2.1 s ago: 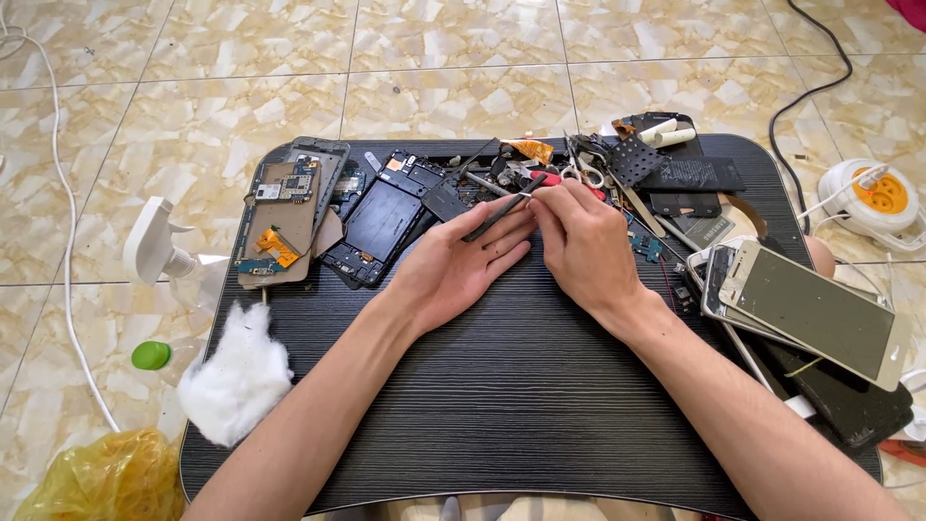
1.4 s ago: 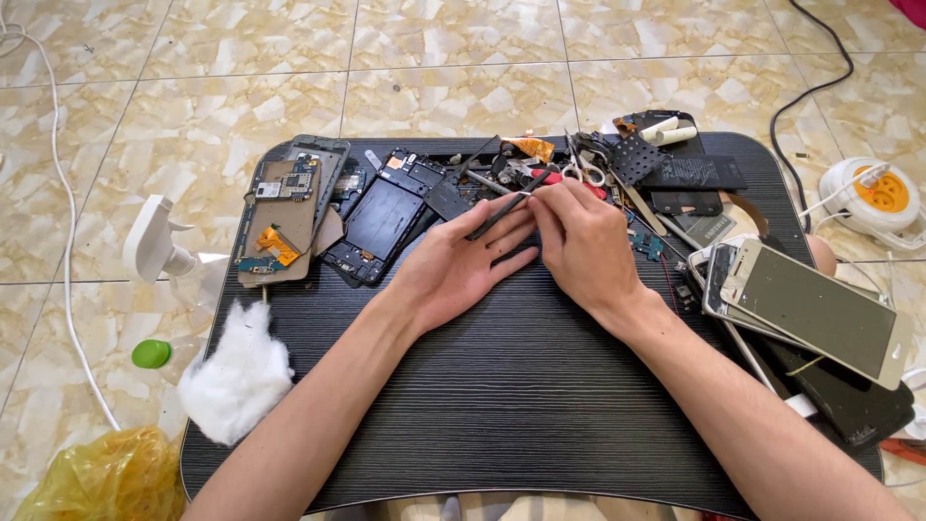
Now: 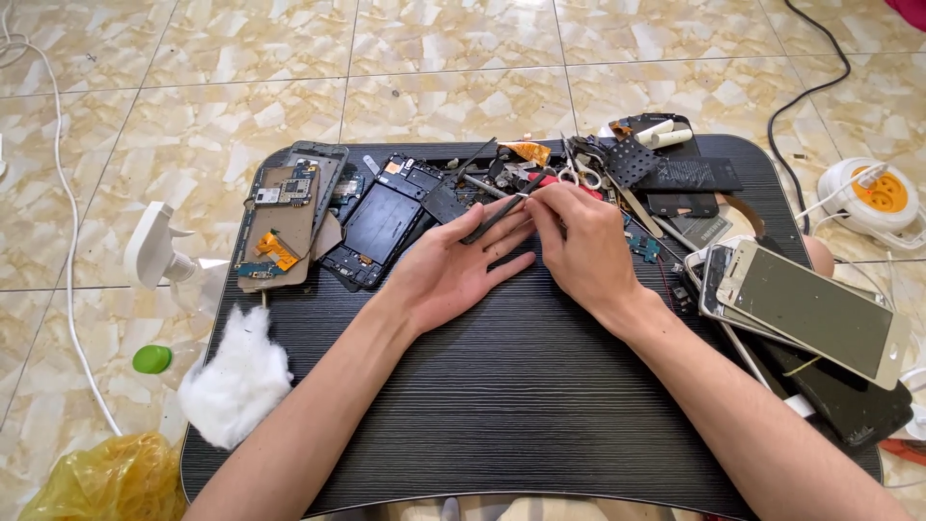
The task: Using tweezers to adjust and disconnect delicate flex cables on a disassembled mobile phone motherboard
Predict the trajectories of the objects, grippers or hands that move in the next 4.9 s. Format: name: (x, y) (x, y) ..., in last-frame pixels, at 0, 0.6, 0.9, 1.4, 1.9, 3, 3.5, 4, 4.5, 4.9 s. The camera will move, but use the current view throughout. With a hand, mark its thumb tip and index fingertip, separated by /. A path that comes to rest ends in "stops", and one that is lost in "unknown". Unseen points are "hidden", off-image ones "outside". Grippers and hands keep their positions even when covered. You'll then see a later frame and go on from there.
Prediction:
thin metal precision tool: (531, 198) (533, 191) (531, 190) (529, 191) (533, 188) (528, 195) (528, 196) (517, 206) (537, 186) (557, 183)
left hand: (482, 204)/(522, 196) (478, 196)/(522, 190) (477, 197)/(518, 188) (477, 196)/(518, 187) (478, 196)/(519, 186) (476, 198)/(519, 190) (478, 198)/(520, 189) (479, 196)/(503, 179) (481, 197)/(504, 185) (490, 203)/(514, 204)
right hand: (529, 199)/(523, 201) (536, 192)/(529, 197) (530, 193)/(526, 196) (529, 195)/(524, 200) (533, 190)/(532, 193) (532, 196)/(525, 201) (529, 198)/(522, 202) (518, 208)/(514, 208) (533, 187)/(530, 180) (521, 208)/(517, 201)

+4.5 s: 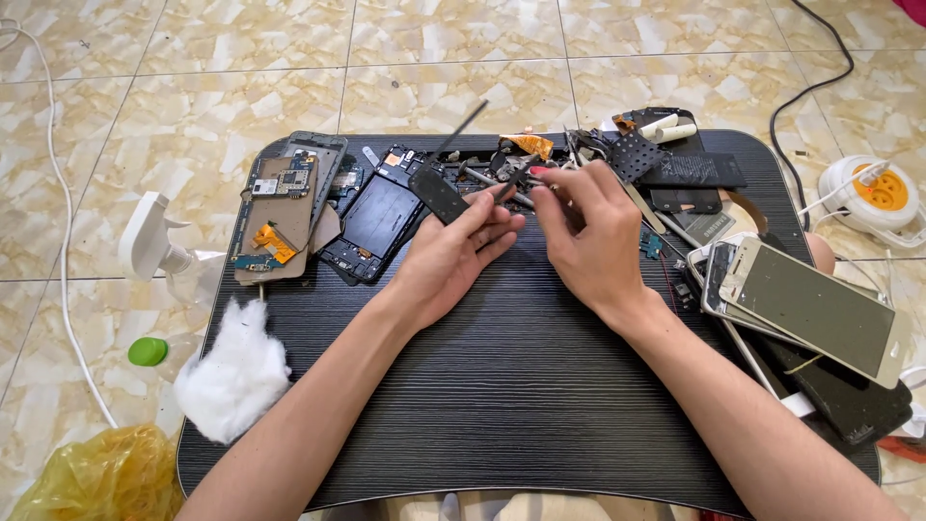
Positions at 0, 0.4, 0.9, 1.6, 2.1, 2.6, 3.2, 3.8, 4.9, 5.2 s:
black U-shaped plastic phone frame: (443, 194) (454, 194) (452, 190) (464, 194) (439, 188) stops
thin metal precision tool: (541, 182) (561, 179) (567, 167) (565, 184) (555, 188) (531, 185) stops
left hand: (484, 193)/(508, 181) (494, 199)/(517, 200) (487, 189)/(523, 193) (498, 199)/(531, 207) (475, 180)/(516, 174) (478, 185)/(521, 179) stops
right hand: (537, 183)/(534, 176) (524, 205)/(521, 197) (560, 168)/(554, 186) (538, 183)/(551, 205) (548, 186)/(546, 186) (530, 195)/(530, 191) (534, 191)/(534, 187) (535, 194)/(535, 190) (532, 194)/(526, 188) (532, 196)/(524, 190)

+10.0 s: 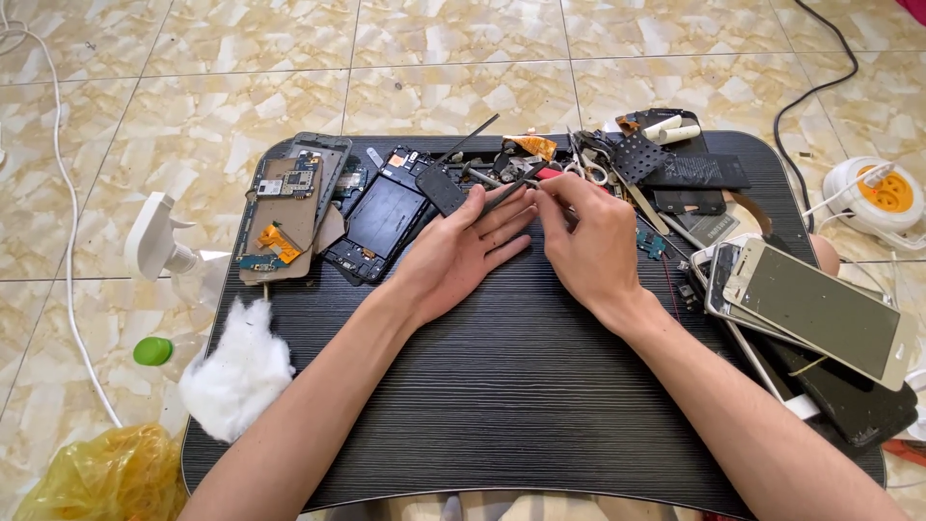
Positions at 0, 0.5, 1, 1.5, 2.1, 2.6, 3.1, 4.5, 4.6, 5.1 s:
thin metal precision tool: (540, 184) (538, 184) (537, 185) (539, 183) (529, 191) (528, 192) (529, 190) (572, 175) (581, 173) (570, 183)
left hand: (477, 183)/(522, 180) (476, 185)/(521, 181) (477, 186)/(522, 182) (477, 185)/(522, 182) (476, 186)/(520, 183) (476, 188)/(521, 184) (476, 188)/(523, 184) (484, 192)/(526, 196) (484, 187)/(530, 195) (488, 189)/(516, 213)
right hand: (536, 195)/(530, 191) (535, 194)/(532, 190) (534, 194)/(529, 191) (535, 193)/(532, 189) (530, 200)/(525, 198) (529, 202)/(522, 200) (531, 201)/(526, 199) (520, 189)/(562, 160) (546, 172)/(579, 160) (553, 186)/(558, 173)

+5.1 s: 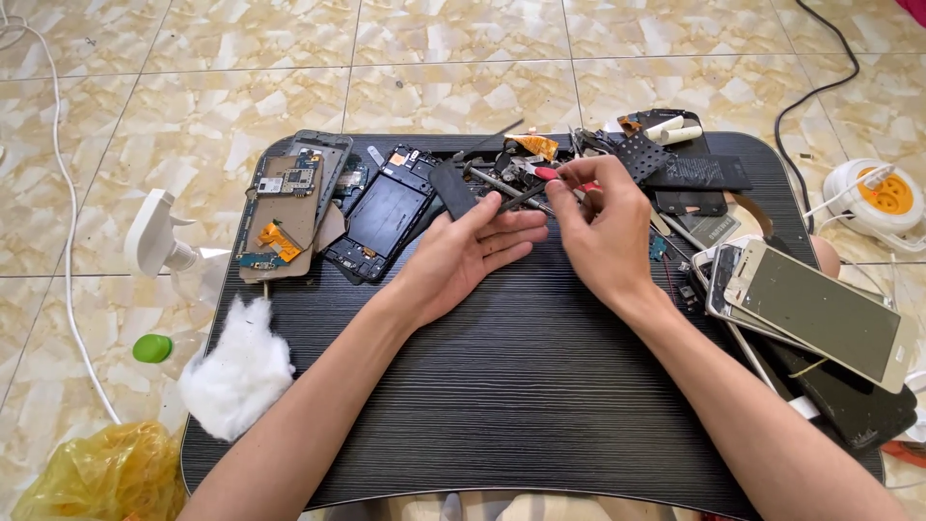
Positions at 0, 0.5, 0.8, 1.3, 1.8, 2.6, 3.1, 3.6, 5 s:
black U-shaped plastic phone frame: (456, 191) (493, 191) (484, 197) (465, 199) stops
thin metal precision tool: (573, 184) (561, 183) (554, 182) (541, 180) (540, 186) stops
left hand: (491, 190)/(519, 213) (457, 177)/(446, 190) (492, 192)/(465, 168) (489, 199)/(461, 191) (488, 203)/(471, 195) stops
right hand: (555, 186)/(561, 173) (604, 154)/(585, 168) (593, 153)/(574, 177) (548, 183)/(553, 186) (542, 190)/(546, 193) (538, 196)/(540, 197) (534, 200)/(534, 205) (536, 197)/(540, 198) (535, 193)/(533, 198)

